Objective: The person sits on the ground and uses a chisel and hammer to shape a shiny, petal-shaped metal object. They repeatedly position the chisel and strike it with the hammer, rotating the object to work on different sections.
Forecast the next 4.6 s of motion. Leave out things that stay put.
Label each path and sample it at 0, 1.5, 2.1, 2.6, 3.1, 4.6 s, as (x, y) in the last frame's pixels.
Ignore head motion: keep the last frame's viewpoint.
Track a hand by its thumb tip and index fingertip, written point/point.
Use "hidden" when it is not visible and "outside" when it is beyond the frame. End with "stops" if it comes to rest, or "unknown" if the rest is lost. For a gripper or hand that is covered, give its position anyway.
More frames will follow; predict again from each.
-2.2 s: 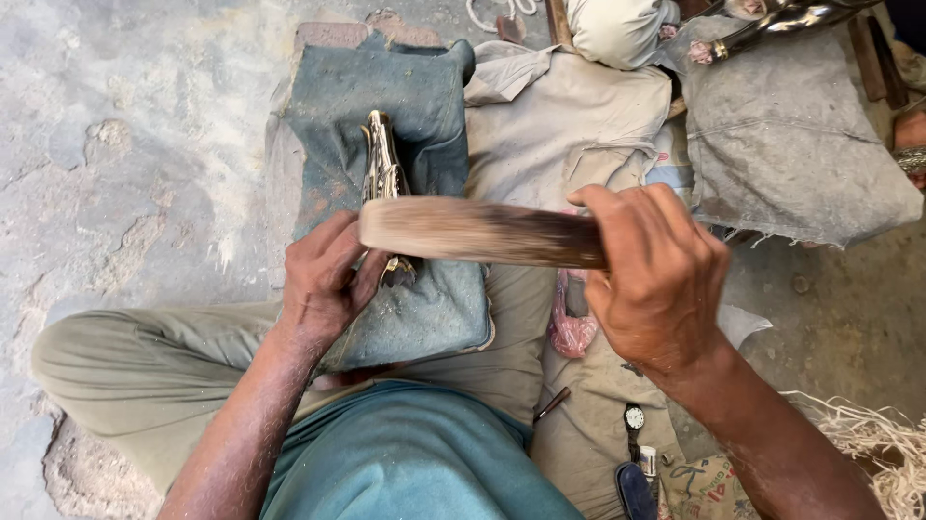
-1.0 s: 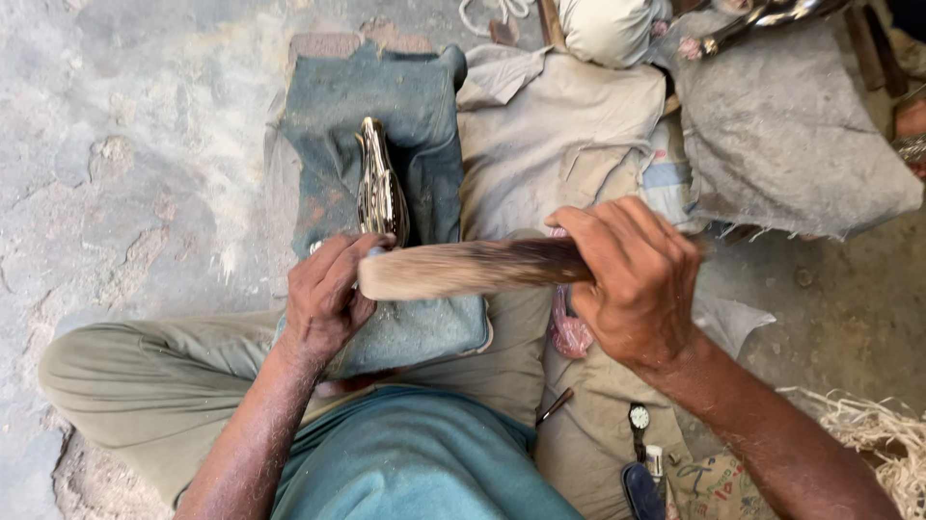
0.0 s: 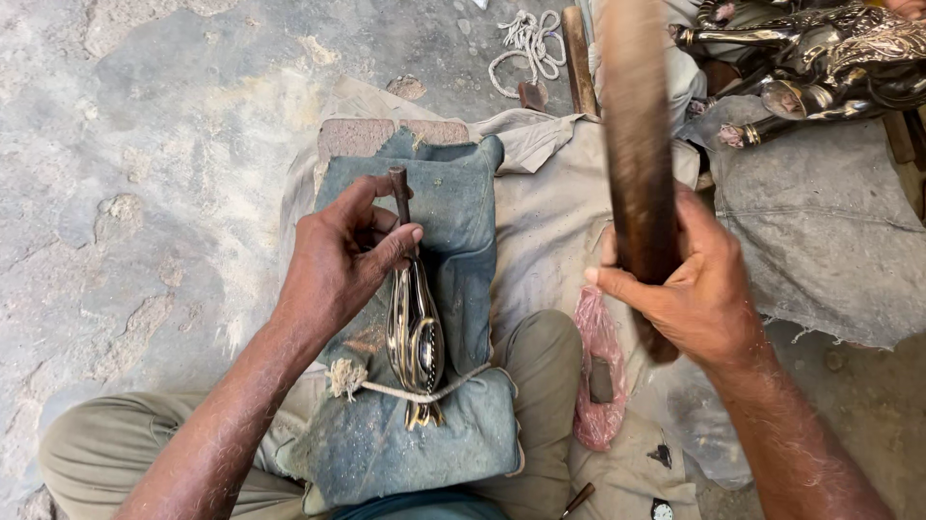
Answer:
flat wooden mallet stick: (641, 173) (664, 238) (705, 187) (614, 139) (525, 170) (533, 140)
small dark steel chisel: (405, 214) (428, 218) (387, 202) (401, 219) (408, 220) hidden
left hand: (417, 233)/(406, 189) (433, 247)/(425, 201) (399, 239)/(388, 223) (412, 250)/(402, 198) (415, 255)/(402, 211) unknown
right hand: (593, 270)/(622, 186) (632, 210)/(643, 212) (655, 236)/(662, 186) (597, 219)/(602, 167) (593, 196)/(573, 175) (596, 203)/(594, 134)

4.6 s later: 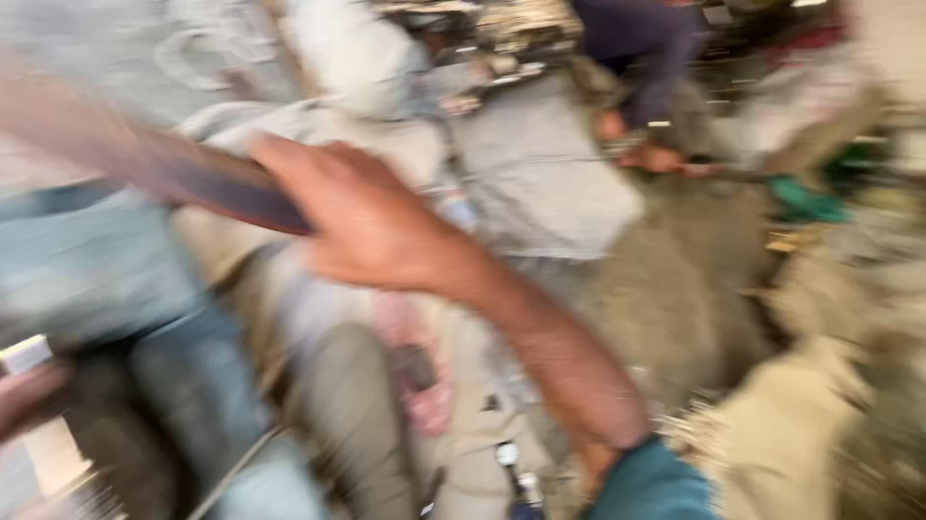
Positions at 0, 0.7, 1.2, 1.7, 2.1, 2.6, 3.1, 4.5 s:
flat wooden mallet stick: (181, 170) (231, 151) (235, 212) (272, 201) (377, 138) (230, 150) (183, 217) (216, 249)
small dark steel chisel: hidden (52, 326) (59, 328) (51, 346) (43, 336) (54, 344) (54, 347) (67, 369)
right hand: (302, 219)/(261, 145) (291, 225)/(264, 195) (310, 237)/(277, 203) (320, 239)/(295, 174) (337, 212)/(347, 128) (274, 240)/(211, 154) (250, 267)/(163, 195) (281, 269)/(223, 202)

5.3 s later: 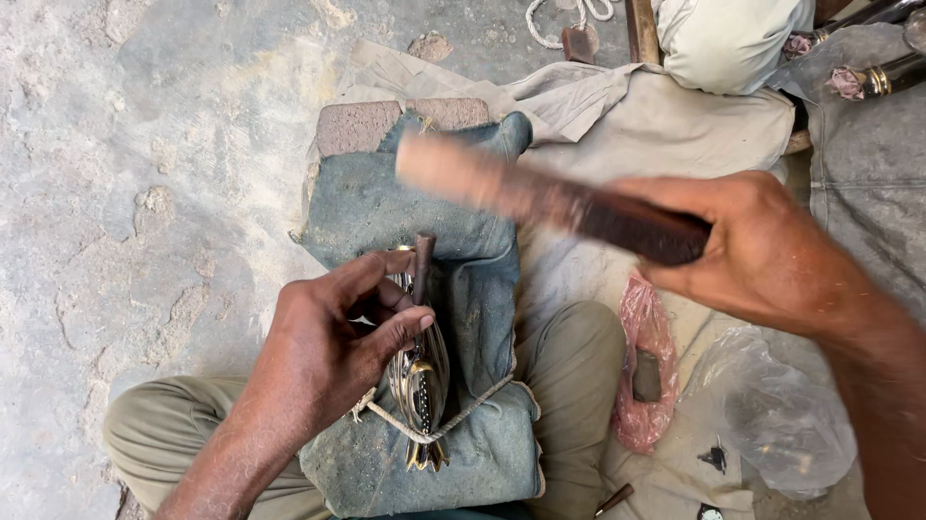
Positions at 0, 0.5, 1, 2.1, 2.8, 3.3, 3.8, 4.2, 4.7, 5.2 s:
flat wooden mallet stick: (593, 214) (723, 114) (749, 107) (632, 134) (613, 124) (657, 135) (611, 124) (562, 198) (546, 199) (574, 200)
small dark steel chisel: (421, 277) (411, 276) (408, 281) (405, 218) (413, 226) (415, 229) (414, 232) (420, 240) (421, 245) (423, 250)
left hand: (423, 320)/(418, 266) (420, 315)/(413, 267) (410, 320)/(403, 264) (418, 248)/(404, 214) (423, 257)/(418, 202) (424, 261)/(413, 216) (425, 265)/(409, 221) (427, 274)/(421, 222) (427, 276)/(418, 234) (429, 282)/(420, 236)
right hand: (635, 267)/(604, 186) (647, 190)/(672, 132) (663, 169)/(695, 112) (644, 228)/(664, 131) (632, 232)/(620, 148) (625, 236)/(638, 172) (623, 194)/(607, 152) (632, 221)/(611, 168) (621, 228)/(605, 186) (650, 244)/(626, 193)

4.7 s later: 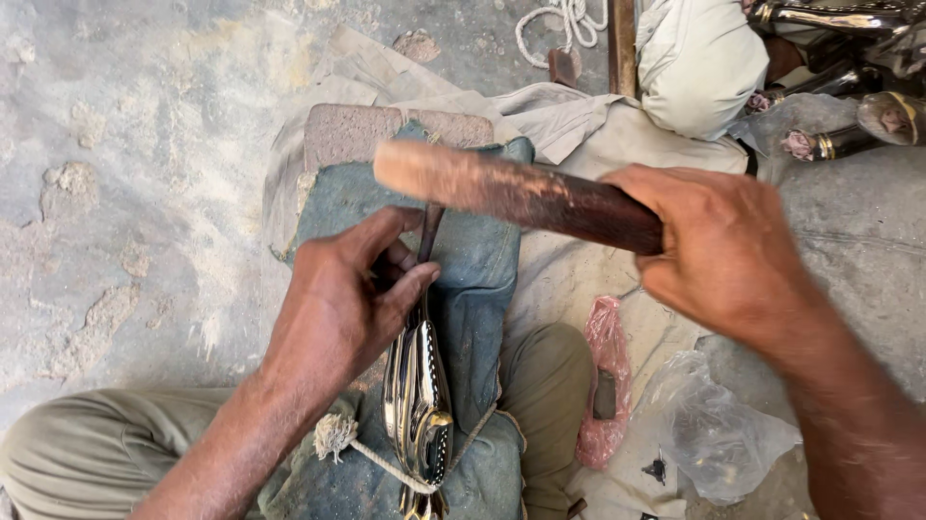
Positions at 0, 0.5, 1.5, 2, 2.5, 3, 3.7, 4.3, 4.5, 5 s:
flat wooden mallet stick: (557, 202) (581, 205) (595, 183) (584, 201) (586, 196) (627, 218) hidden hidden hidden hidden
small dark steel chisel: (425, 243) (428, 248) (423, 250) (421, 243) (418, 240) (372, 214) (384, 354) hidden hidden hidden
shiny petal-shaped brass ornament: (417, 400) (417, 400) (417, 400) (417, 400) (417, 400) (417, 400) (416, 376) (442, 346) (485, 366) (437, 380)
left hand: (431, 276)/(422, 230) (434, 283)/(424, 232) (430, 283)/(420, 233) (427, 278)/(413, 228) (423, 277)/(414, 228) (394, 256)/(381, 243) (414, 369)/(376, 297) (379, 321)/(384, 277) (431, 305)/(419, 267) (392, 337)/(395, 308)
right hand: (631, 238)/(619, 195) (654, 255)/(634, 202) (648, 241)/(630, 200) (659, 242)/(647, 199) (666, 246)/(648, 208) (652, 309)/(654, 258) (539, 394)/(540, 366) (503, 326)/(493, 301) (539, 345)/(547, 307) (442, 269)/(442, 255)

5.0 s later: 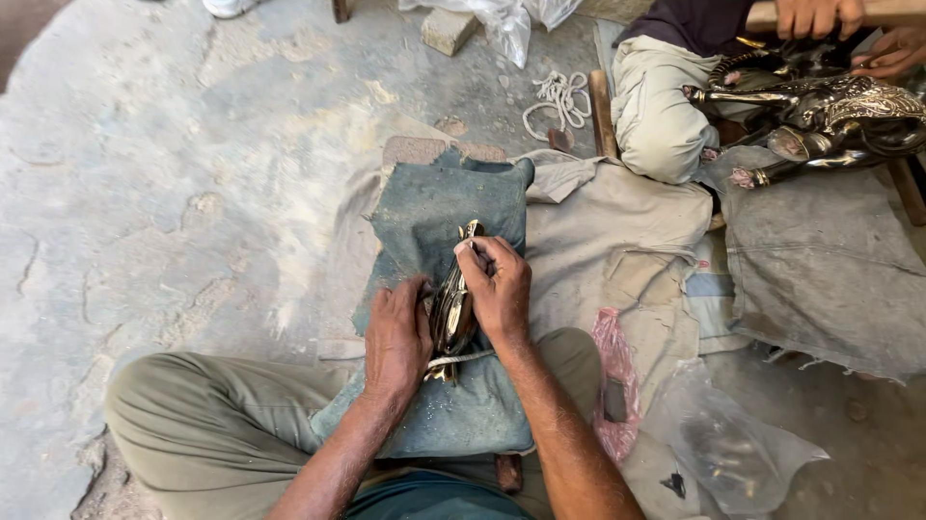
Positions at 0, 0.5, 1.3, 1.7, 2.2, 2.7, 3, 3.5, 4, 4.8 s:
flat wooden mallet stick: hidden hidden (563, 415) (673, 239) (602, 198) (609, 188) (647, 157) (603, 200) (597, 210) (639, 173)
small dark steel chisel: hidden (422, 289) (480, 199) (489, 206) (489, 208) (492, 208) (491, 207) (489, 210) (490, 212) (488, 219)
left hand: (419, 308)/(424, 286) (415, 307)/(424, 276) (481, 222)/(485, 187) (488, 226)/(495, 190) (489, 232)/(492, 192) (491, 227)/(499, 189) (491, 229)/(496, 193) (490, 235)/(495, 195) (487, 234)/(491, 201) (486, 243)/(488, 208)
right hand: (460, 248)/(460, 244) (539, 315)/(537, 300) (571, 387)/(585, 370) (626, 297)/(636, 254) (650, 221)/(635, 192) (641, 236)/(631, 191) (646, 233)/(641, 202) (637, 235)/(626, 194) (644, 234)/(637, 205) (639, 235)/(641, 209)

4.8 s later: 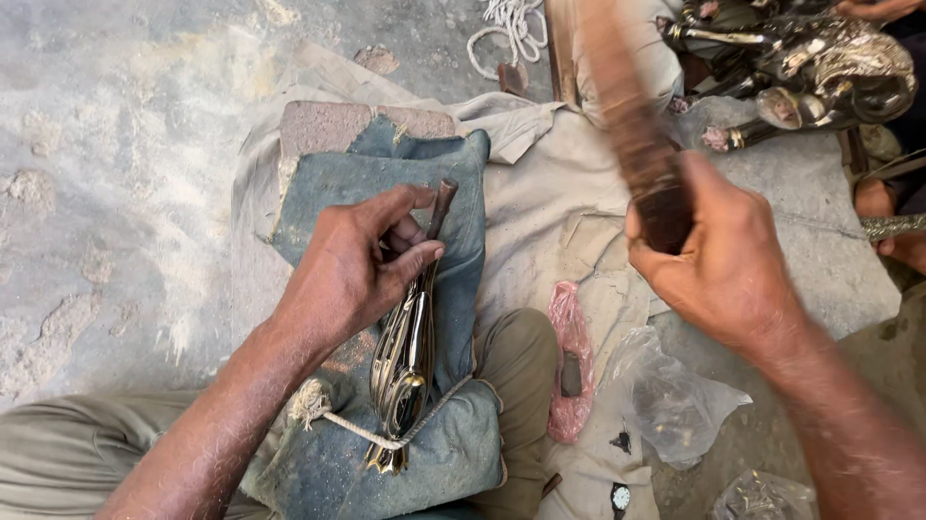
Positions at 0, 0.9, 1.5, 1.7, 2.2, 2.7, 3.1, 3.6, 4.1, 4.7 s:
flat wooden mallet stick: (641, 144) (614, 155) (584, 177) (571, 196) (572, 185) (698, 164) (664, 220) (743, 146) (632, 172) (624, 199)
small dark steel chisel: (437, 220) (435, 221) (432, 231) (433, 230) (428, 223) (428, 226) (416, 200) (445, 223) (435, 224) (447, 225)
left hand: (436, 255)/(436, 204) (435, 257)/(431, 210) (437, 263)/(438, 208) (435, 261)/(432, 213) (435, 257)/(428, 209) (431, 258)/(425, 213) (422, 237)/(416, 199) (443, 258)/(446, 195) (443, 258)/(438, 201) (438, 263)/(444, 207)
right hand: (635, 233)/(640, 197) (638, 242)/(631, 188) (629, 235)/(620, 184) (632, 240)/(625, 195) (629, 228)/(611, 175) (648, 202)/(658, 163) (645, 234)/(664, 171) (687, 257)/(741, 155) (701, 248)/(689, 185) (688, 266)/(677, 221)

